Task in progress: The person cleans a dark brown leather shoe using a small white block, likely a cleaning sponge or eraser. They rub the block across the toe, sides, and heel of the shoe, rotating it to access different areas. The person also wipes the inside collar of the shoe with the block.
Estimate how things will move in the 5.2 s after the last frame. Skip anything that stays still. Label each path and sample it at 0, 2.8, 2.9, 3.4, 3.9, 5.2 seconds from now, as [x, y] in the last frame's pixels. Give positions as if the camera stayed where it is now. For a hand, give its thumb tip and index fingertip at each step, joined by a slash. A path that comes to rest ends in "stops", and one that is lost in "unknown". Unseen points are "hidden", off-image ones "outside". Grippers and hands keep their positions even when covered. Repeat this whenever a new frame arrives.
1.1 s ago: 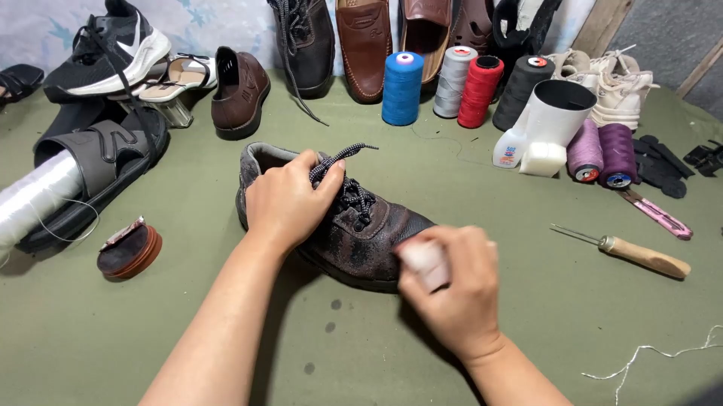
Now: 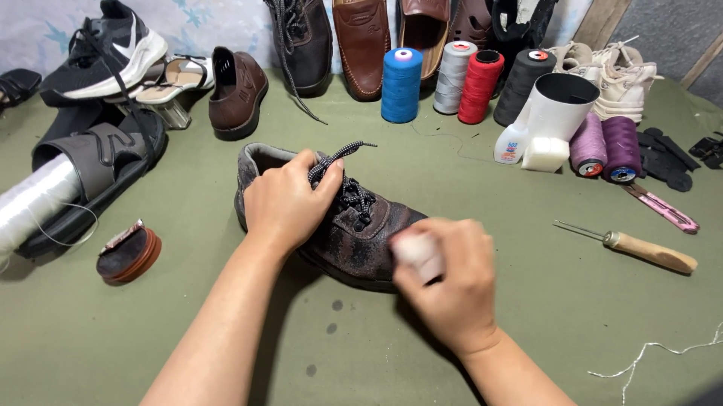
dark brown lace-up leather shoe: [345, 222] [327, 222] [327, 222] [338, 226] [347, 227] [347, 220]
polish-stained white sponge block: [417, 255] [432, 243] [433, 243] [441, 240] [455, 231] [421, 240]
right hand: [408, 261]/[413, 235] [413, 241]/[430, 224] [414, 239]/[431, 223] [423, 238]/[439, 219] [432, 231]/[473, 204] [409, 248]/[425, 215]

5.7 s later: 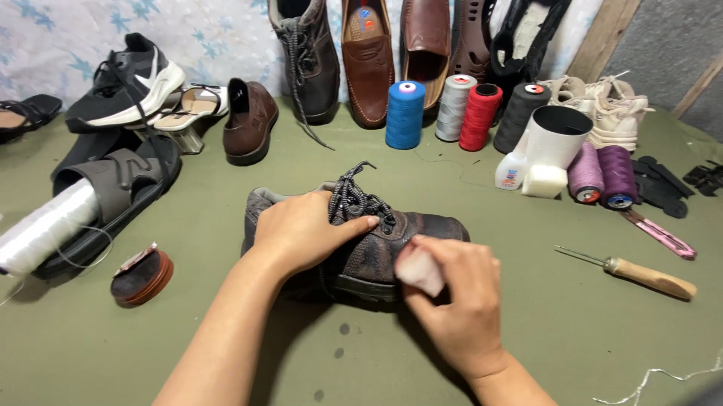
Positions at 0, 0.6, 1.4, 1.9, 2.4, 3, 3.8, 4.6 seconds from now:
polish-stained white sponge block: [419, 268] [414, 277] [467, 251] [455, 294] [389, 346] [384, 348] [382, 347] [364, 332]
round shoe polish tin: [141, 276] [141, 276] [143, 277] [282, 306] [353, 330] [365, 324] [362, 324] [354, 323]
left hand: [377, 218]/[331, 228] [380, 236]/[329, 241] [168, 279]/[63, 267] [316, 321]/[211, 280] [375, 347]/[324, 306] [385, 341]/[338, 308] [393, 347]/[337, 305] [385, 345]/[328, 302]
right hand: [413, 280]/[417, 244] [408, 289]/[413, 257] [448, 256]/[480, 235] [438, 298]/[477, 269] [404, 360]/[412, 342] [396, 353]/[393, 340] [384, 366]/[399, 345] [377, 370]/[374, 336]

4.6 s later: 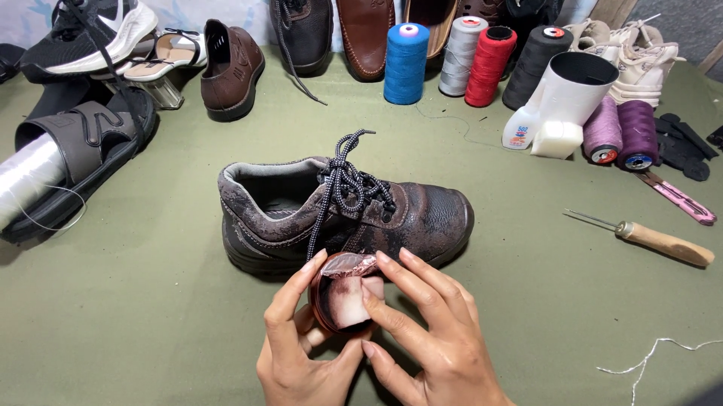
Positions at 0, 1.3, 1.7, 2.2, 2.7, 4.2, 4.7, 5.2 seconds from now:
polish-stained white sponge block: [352, 300] [400, 309] [444, 288] [437, 278] [440, 276] [434, 281] [439, 275] [498, 270]
round shoe polish tin: [340, 291] [355, 294] [136, 238] [28, 278] [33, 287] stops
left hand: [375, 313]/[312, 267] [389, 325]/[322, 265] [180, 254]/[76, 221] [63, 263]/[58, 270] [307, 227]/[284, 196] [295, 257]/[279, 225] [355, 229]/[300, 215] [367, 189]/[301, 191]
right hand: [366, 340]/[363, 304] [407, 336]/[444, 295] [464, 314]/[514, 280] [450, 306]/[504, 270] [451, 302]/[500, 264] [463, 277]/[466, 254] [467, 274]/[470, 254] [534, 284]/[547, 261]

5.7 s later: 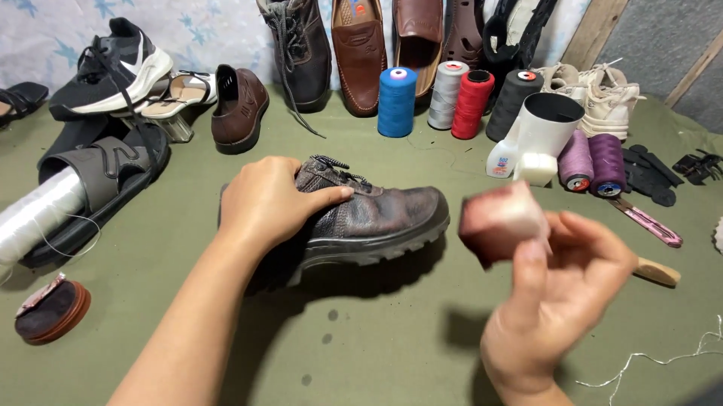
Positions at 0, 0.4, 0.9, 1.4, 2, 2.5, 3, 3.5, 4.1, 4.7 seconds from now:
dark brown lace-up leather shoe: [336, 223] [339, 229] [338, 235] [344, 240] [343, 246] [343, 242] stops
polish-stained white sponge block: [503, 223] [428, 194] [417, 210] [402, 224] [401, 227] [448, 193] [425, 210] [400, 217] [397, 222] [410, 200]
left hand: [351, 192]/[287, 206] [350, 198]/[304, 217] [357, 207]/[319, 211] [354, 200]/[310, 216] [357, 213]/[314, 216] [358, 201]/[314, 218] [355, 202]/[315, 215] [352, 201]/[317, 200] stops
right hand: [536, 246]/[569, 226] [436, 209]/[469, 182] [423, 233]/[439, 206] [403, 243]/[416, 243] [403, 245]/[412, 244] [448, 209]/[467, 192] [432, 217]/[442, 204] [406, 229]/[410, 225] [405, 235]/[407, 231] [418, 213]/[420, 205]

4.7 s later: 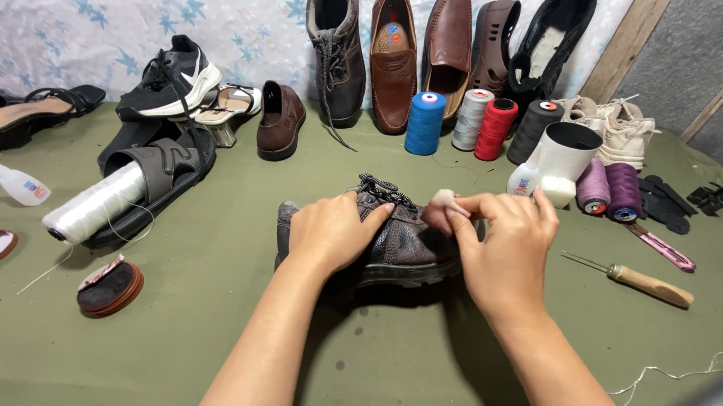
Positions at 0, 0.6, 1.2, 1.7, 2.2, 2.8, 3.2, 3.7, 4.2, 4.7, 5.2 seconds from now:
dark brown lace-up leather shoe: [380, 242] [377, 243] [378, 245] [379, 244] [377, 243] [376, 236] [387, 264] [384, 246] [401, 234] stops
polish-stained white sponge block: [443, 210] [417, 227] [453, 207] [426, 232] [456, 210] [453, 219] [510, 238] [537, 244] [534, 243] [525, 245] [519, 246]
left hand: [389, 206]/[354, 208] [391, 206]/[354, 208] [391, 207]/[354, 207] [392, 207]/[355, 205] [391, 206]/[354, 205] [388, 197]/[355, 214] [400, 245]/[360, 249] [404, 249]/[374, 221] [377, 245]/[324, 175] [362, 255]/[347, 208] [386, 196]/[366, 157]
right hand: [449, 223]/[452, 215] [426, 235]/[429, 232] [454, 217]/[461, 215] [434, 243]/[436, 241] [465, 219]/[469, 216] [454, 230]/[460, 230] [511, 249]/[534, 244] [547, 252]/[575, 246] [542, 250]/[573, 241] [533, 253]/[562, 241] [529, 254]/[553, 241]

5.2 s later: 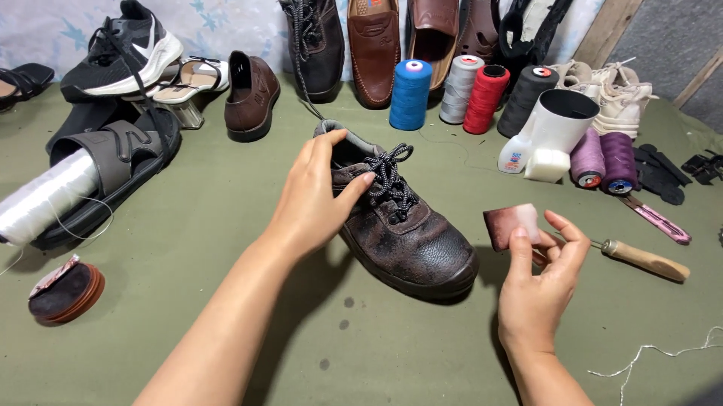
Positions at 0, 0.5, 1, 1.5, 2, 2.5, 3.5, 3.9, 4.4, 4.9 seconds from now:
dark brown lace-up leather shoe: [392, 217] [387, 219] [360, 227] [385, 208] [382, 217] stops
polish-stained white sponge block: [512, 226] [497, 227] [508, 227] [497, 228] [457, 235] [413, 260] [411, 268] [410, 269] [415, 262] [412, 260]
left hand: [368, 176]/[345, 134] [394, 186]/[348, 175] [359, 205]/[342, 210] [414, 199]/[367, 175] [324, 222]/[302, 199] [323, 234]/[316, 223] [312, 231]/[316, 236] stops
right hand: [522, 234]/[548, 218] [508, 237]/[534, 216] [518, 237]/[546, 220] [509, 237]/[530, 221] [463, 249]/[474, 229] [420, 274]/[415, 266] [420, 280]/[418, 266] [417, 275]/[421, 276] [425, 277]/[421, 252] [429, 274]/[410, 256]

